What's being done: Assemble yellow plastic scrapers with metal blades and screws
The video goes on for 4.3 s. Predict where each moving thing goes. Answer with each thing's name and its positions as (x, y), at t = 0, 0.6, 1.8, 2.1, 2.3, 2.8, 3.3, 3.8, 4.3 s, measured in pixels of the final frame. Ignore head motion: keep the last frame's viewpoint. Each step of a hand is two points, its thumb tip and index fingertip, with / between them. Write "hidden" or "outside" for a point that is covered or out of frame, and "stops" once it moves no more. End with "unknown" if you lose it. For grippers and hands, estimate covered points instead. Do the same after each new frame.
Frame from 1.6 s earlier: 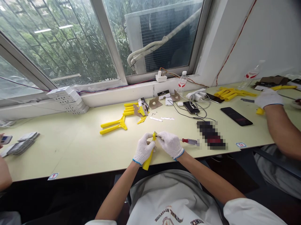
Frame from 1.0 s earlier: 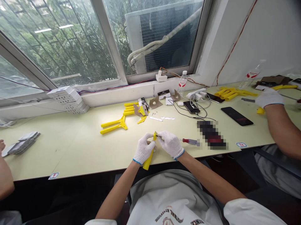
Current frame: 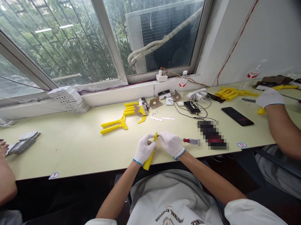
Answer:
red-handled screwdriver: (181, 140) (181, 139) (181, 139) (181, 139) (181, 139) (181, 140) (178, 134) (175, 127) (175, 127)

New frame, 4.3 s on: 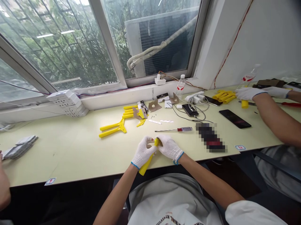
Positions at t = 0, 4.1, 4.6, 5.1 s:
yellow plastic scraper: (150, 157) (160, 128) (161, 123) (141, 117)
folded cardboard sleeve: (154, 106) (166, 129) (166, 132) (148, 122)
left hand: (156, 147)/(153, 141) (158, 133)/(163, 128) (155, 129)/(160, 131) (144, 120)/(141, 123)

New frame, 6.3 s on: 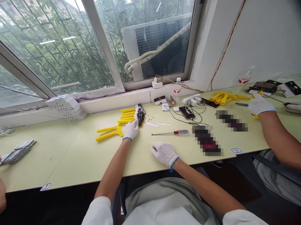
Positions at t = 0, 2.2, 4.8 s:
yellow plastic scraper: (111, 134) (135, 140) (138, 140)
thin metal blade: (152, 125) (152, 125) (150, 134)
left hand: (139, 126)/(138, 123) (146, 134)/(147, 133) (143, 132)/(144, 132)
right hand: (152, 152)/(155, 147) (150, 148)/(152, 147) (150, 132)/(152, 127)

